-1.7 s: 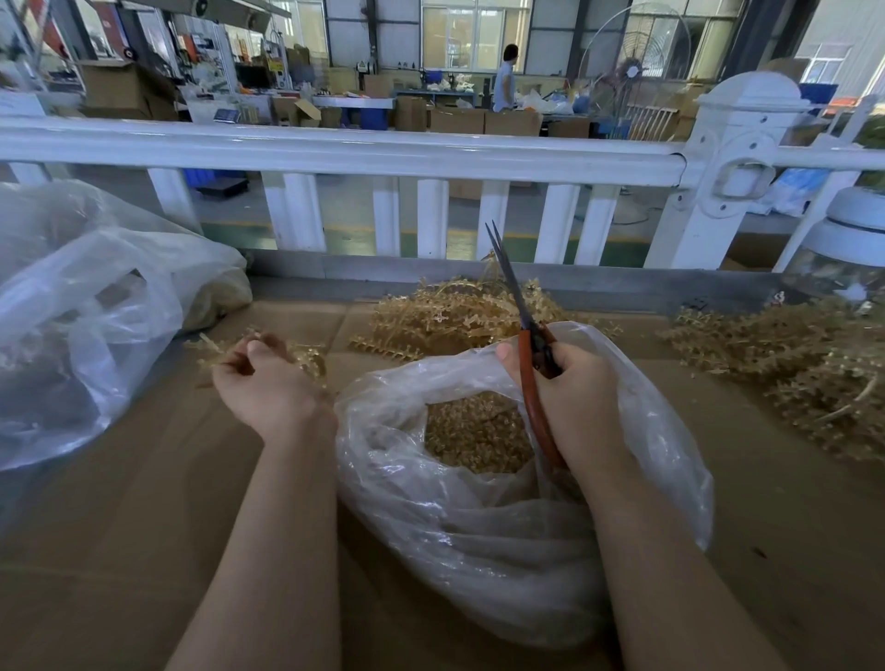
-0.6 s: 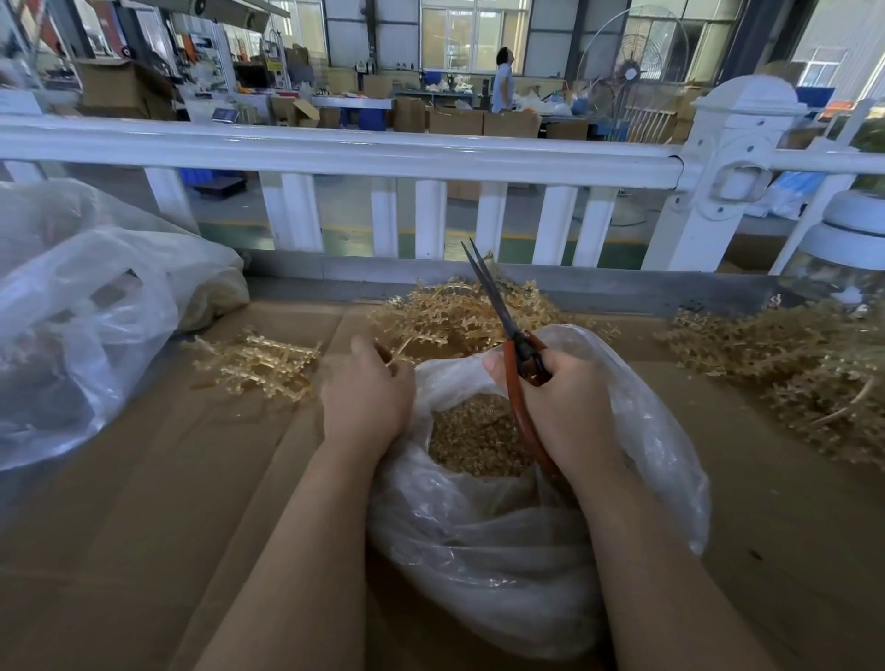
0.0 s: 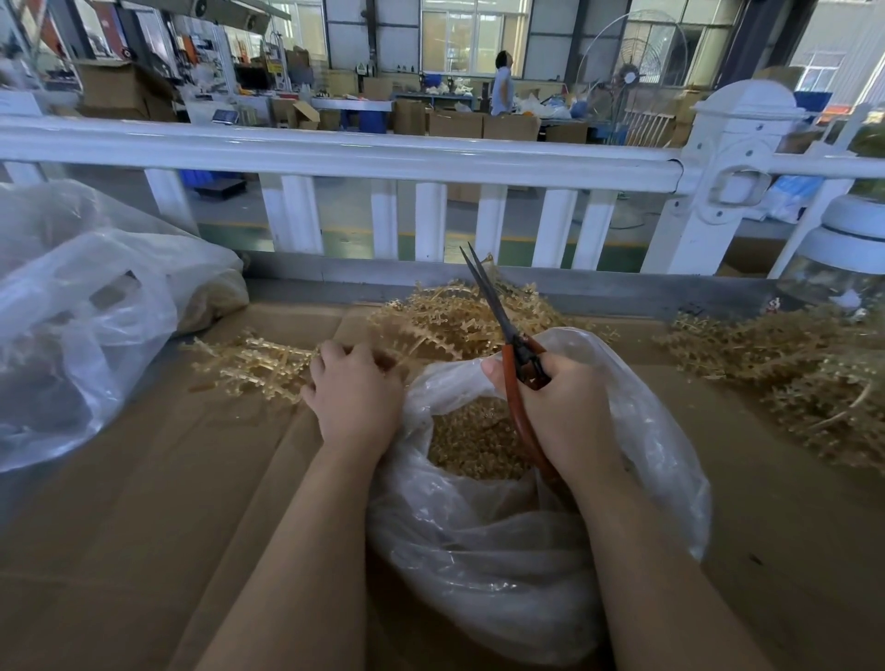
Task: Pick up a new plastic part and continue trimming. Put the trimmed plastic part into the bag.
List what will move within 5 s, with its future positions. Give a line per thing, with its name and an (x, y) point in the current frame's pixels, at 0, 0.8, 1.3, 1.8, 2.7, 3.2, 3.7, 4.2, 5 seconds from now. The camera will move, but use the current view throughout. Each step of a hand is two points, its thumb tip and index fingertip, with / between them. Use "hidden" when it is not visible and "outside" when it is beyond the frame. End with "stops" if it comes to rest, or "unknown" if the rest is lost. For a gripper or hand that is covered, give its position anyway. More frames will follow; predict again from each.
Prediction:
red-handled scissors: (520, 351) (574, 329) (585, 322) (586, 322) (570, 325) (545, 330) (529, 332) (531, 331) (496, 364)
golden branched plastic sprue: (423, 333) (501, 348) (486, 359) (478, 336) (469, 336) (468, 350) (447, 335) (451, 348) (392, 313)
left hand: (395, 362)/(378, 358) (455, 326)/(441, 332) (433, 325)/(471, 357) (477, 364)/(472, 340) (403, 289)/(457, 327) (507, 393)/(505, 381) (483, 349)/(481, 349) (493, 364)/(494, 360) (438, 327)/(434, 322)
right hand: (491, 354)/(504, 384) (539, 328)/(518, 340) (532, 334)/(533, 350) (547, 321)/(532, 348) (522, 344)/(520, 355) (500, 356)/(503, 360) (484, 360)/(489, 362) (487, 359)/(491, 363) (457, 391)/(493, 370)

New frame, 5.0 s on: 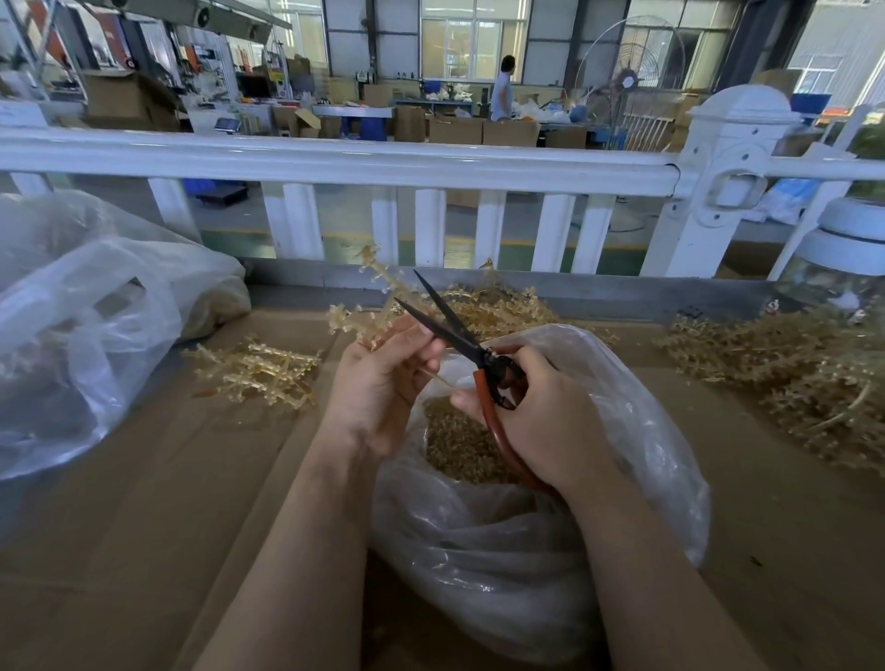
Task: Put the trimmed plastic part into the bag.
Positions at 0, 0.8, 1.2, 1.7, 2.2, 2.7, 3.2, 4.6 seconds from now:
red-handled scissors: (494, 368) (494, 368) (494, 368) (497, 368) (497, 366) (497, 365) (494, 368) (524, 336)
golden branched plastic sprue: (391, 318) (392, 318) (389, 318) (398, 325) (402, 328) (406, 333) (395, 331) (465, 377)
left hand: (436, 332)/(432, 328) (436, 334)/(435, 328) (436, 332)/(435, 327) (445, 343)/(443, 339) (447, 352)/(445, 345) (452, 360)/(452, 350) (443, 347)/(444, 340) (484, 366)/(483, 356)
right hand: (455, 395)/(492, 374) (457, 393)/(493, 377) (457, 391)/(488, 375) (458, 390)/(490, 372) (454, 387)/(485, 370) (455, 387)/(483, 372) (454, 394)/(481, 381) (489, 360)/(490, 375)

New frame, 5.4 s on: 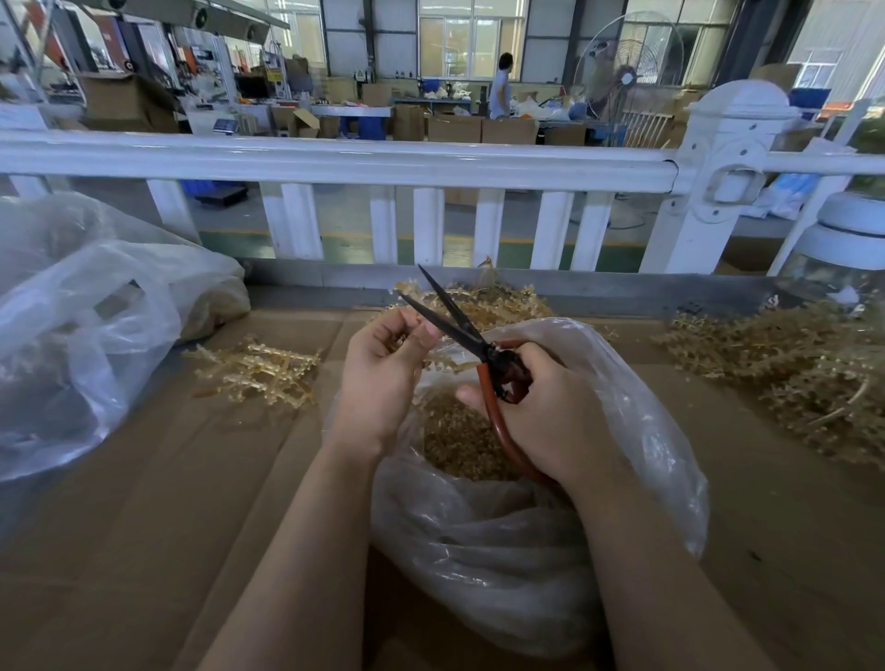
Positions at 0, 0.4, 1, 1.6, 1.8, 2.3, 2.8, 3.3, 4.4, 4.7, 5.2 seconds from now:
golden branched plastic sprue: (437, 360) (433, 361) (433, 365) (438, 375) (433, 374) (436, 380) (438, 380) (442, 377) (449, 378) stops
left hand: (432, 326)/(434, 339) (431, 331)/(440, 339) (433, 331)/(445, 330) (447, 343)/(454, 351) (411, 314)/(433, 311) (415, 312)/(437, 326) (417, 316)/(436, 326) (427, 318)/(448, 331) (438, 320)/(459, 328) (436, 317)/(458, 328) (441, 323)/(461, 333)
right hand: (456, 390)/(488, 366) (459, 392)/(489, 374) (457, 391)/(489, 378) (460, 391)/(494, 380) (459, 392)/(492, 380) (452, 393)/(485, 376) (459, 388)/(489, 371) (455, 390)/(500, 380) (461, 383)/(492, 370) (459, 384)/(491, 372) (463, 379)/(489, 364)

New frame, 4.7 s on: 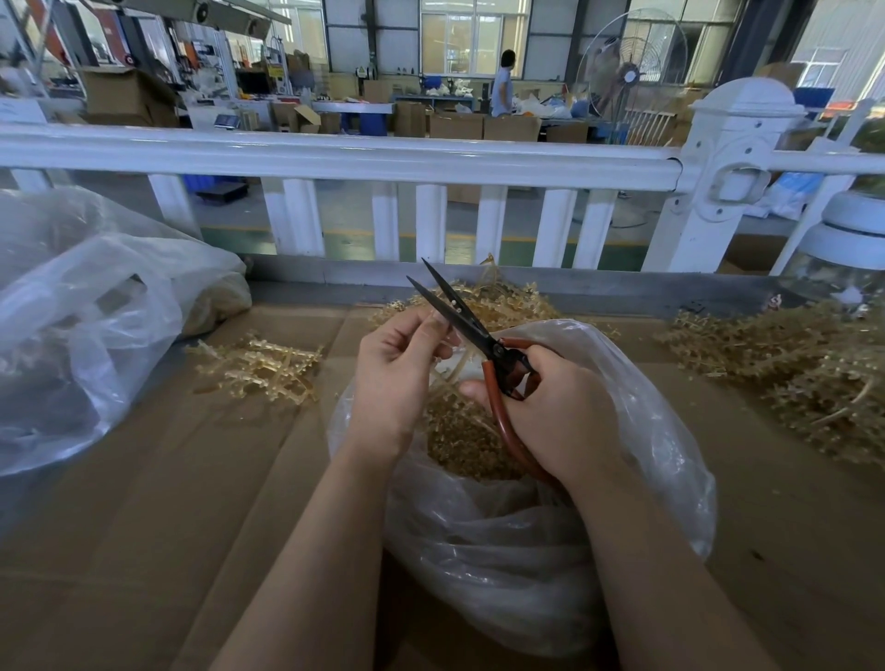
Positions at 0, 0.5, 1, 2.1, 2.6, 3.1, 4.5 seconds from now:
red-handled scissors: (501, 358) (501, 358) (499, 359) (578, 320) (561, 321) (526, 336) (499, 362)
golden branched plastic sprue: (451, 375) (454, 374) (451, 376) (475, 359) (460, 338) (425, 305) (418, 300)
left hand: (439, 314)/(461, 325) (444, 320)/(464, 330) (439, 322)/(457, 335) (484, 367)/(467, 352) (492, 378)/(492, 375) (448, 331)/(452, 342) (436, 326)/(440, 330)
right hand: (462, 381)/(493, 370) (466, 376)/(491, 361) (464, 384)/(496, 376) (533, 337)/(525, 360) (517, 332)/(508, 353) (487, 351)/(502, 358) (462, 381)/(505, 388)

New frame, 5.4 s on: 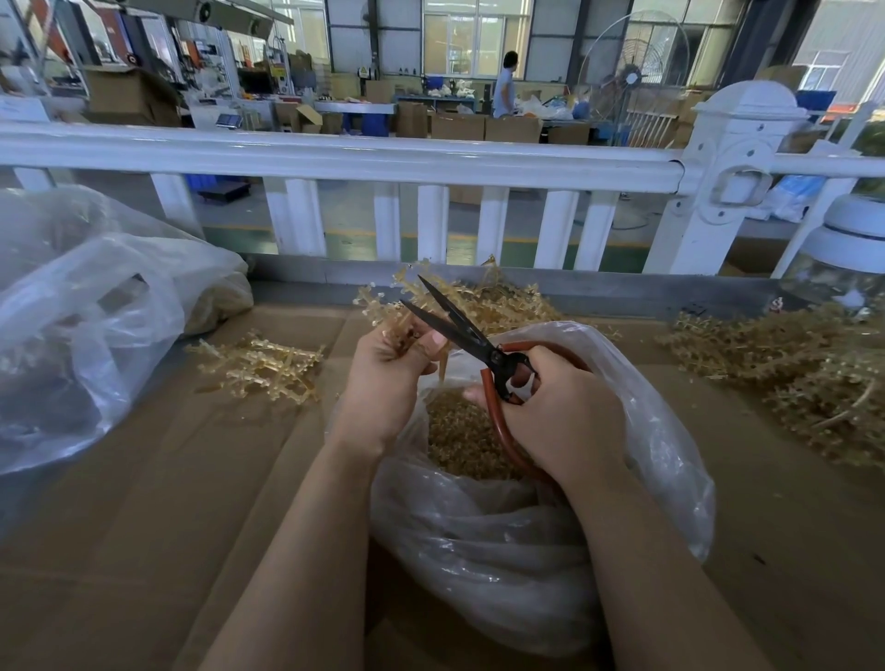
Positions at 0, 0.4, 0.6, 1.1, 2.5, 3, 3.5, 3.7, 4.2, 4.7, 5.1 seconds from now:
red-handled scissors: (501, 365) (501, 365) (499, 367) (500, 365) (500, 366) (501, 366) (502, 363) (502, 361) (504, 363) (528, 339) (510, 344)
golden branched plastic sprue: (419, 310) (416, 305) (421, 306) (413, 315) (413, 315) (412, 315) (412, 315) (411, 311) (414, 309) (438, 321) (457, 344)
left hand: (437, 333)/(448, 335) (440, 334)/(444, 344) (424, 328)/(432, 319) (427, 328)/(430, 340) (426, 327)/(431, 336) (429, 328)/(432, 342) (431, 325)/(436, 333) (443, 324)/(444, 327) (436, 328)/(438, 326) (449, 340)/(453, 333) (483, 359)/(493, 355)
right hand: (466, 386)/(515, 393) (467, 383)/(512, 394) (464, 385)/(513, 397) (477, 382)/(502, 374) (476, 374)/(507, 385) (489, 371)/(509, 387) (468, 377)/(525, 401) (465, 382)/(520, 395) (469, 386)/(502, 383) (489, 348)/(495, 372) (480, 364)/(490, 370)

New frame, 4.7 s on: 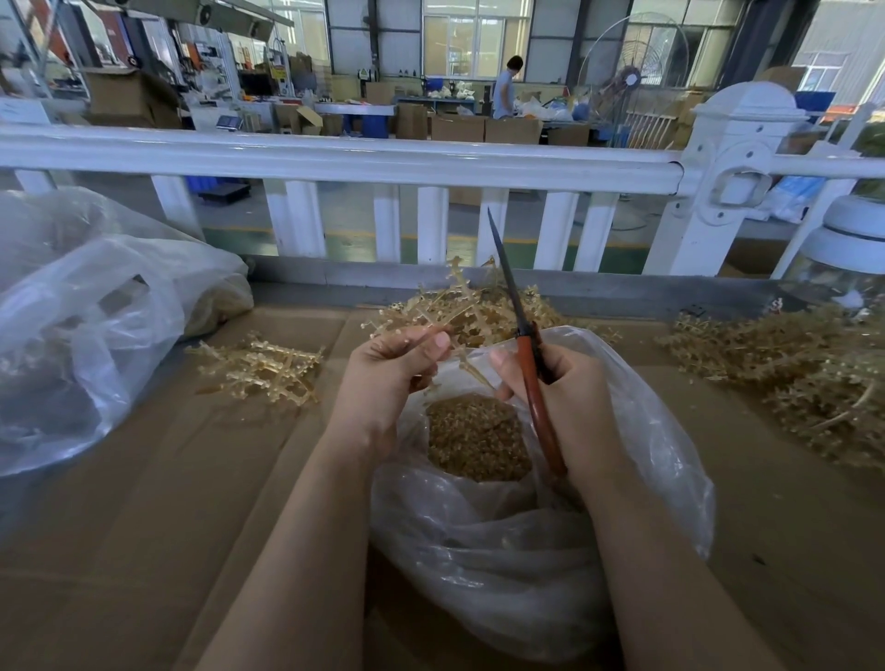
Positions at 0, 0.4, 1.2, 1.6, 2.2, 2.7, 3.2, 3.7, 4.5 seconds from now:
red-handled scissors: (527, 340) (509, 345) (508, 348) (494, 366) stops
golden branched plastic sprue: (437, 322) (456, 344) (456, 348) (440, 341) (433, 353) (433, 358) (431, 359) (434, 362) (441, 371)
left hand: (448, 341)/(452, 334) (482, 360)/(492, 355) (442, 325)/(445, 326) (419, 318)/(425, 314) (424, 324)/(431, 314) (423, 322)/(431, 318) (417, 323)/(431, 324) (427, 323)/(435, 327) (430, 340)/(445, 346)
right hand: (488, 349)/(494, 373) (479, 365)/(489, 371) (473, 360)/(493, 365) (452, 391)/(496, 370) (456, 394)/(495, 370) (458, 389)/(506, 389) (463, 379)/(509, 398) (463, 379)/(512, 394) (462, 385)/(509, 388)

